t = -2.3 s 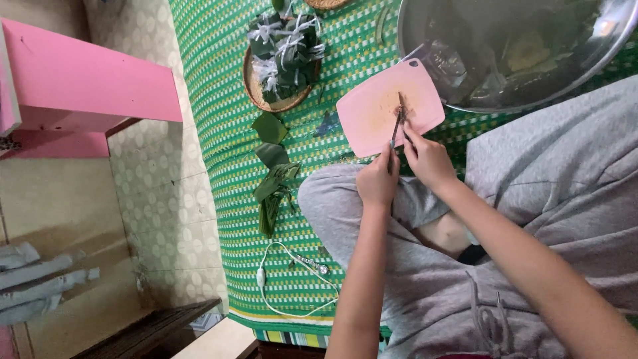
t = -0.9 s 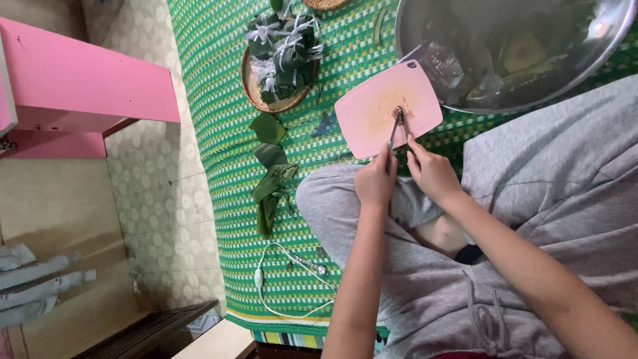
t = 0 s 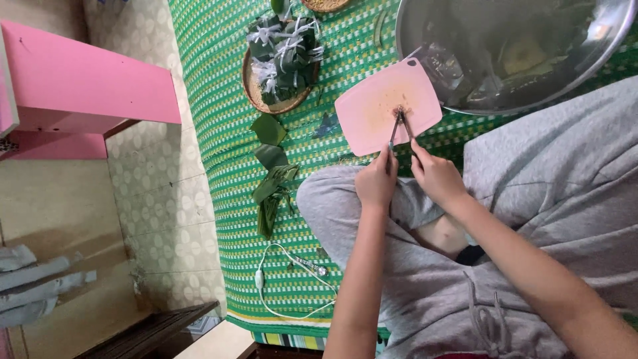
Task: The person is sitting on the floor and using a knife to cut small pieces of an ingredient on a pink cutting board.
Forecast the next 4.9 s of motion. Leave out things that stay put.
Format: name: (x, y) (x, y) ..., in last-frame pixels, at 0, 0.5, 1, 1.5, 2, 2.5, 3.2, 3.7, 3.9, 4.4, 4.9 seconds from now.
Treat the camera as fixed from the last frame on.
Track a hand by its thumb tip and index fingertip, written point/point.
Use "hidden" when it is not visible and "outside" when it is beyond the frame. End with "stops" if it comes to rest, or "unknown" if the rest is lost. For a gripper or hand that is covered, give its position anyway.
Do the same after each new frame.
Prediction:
small knife with light blue handle: (392, 143) (390, 140) (390, 140) (397, 140) (406, 142) (398, 140) (389, 139) (394, 139) (390, 140) (385, 138) (393, 141)
steel knife with dark handle: (411, 141) (416, 128) (423, 121) (426, 121) (425, 121) (421, 123) (417, 127) stops
right hand: (417, 159)/(413, 143) (427, 147)/(422, 130) (431, 140)/(428, 123) (433, 138)/(431, 123) (433, 137)/(431, 122) (430, 138)/(427, 124) (428, 142)/(423, 128) (428, 141)/(424, 128) (429, 141)/(425, 128) (428, 144)/(417, 128) (427, 143)/(419, 129)

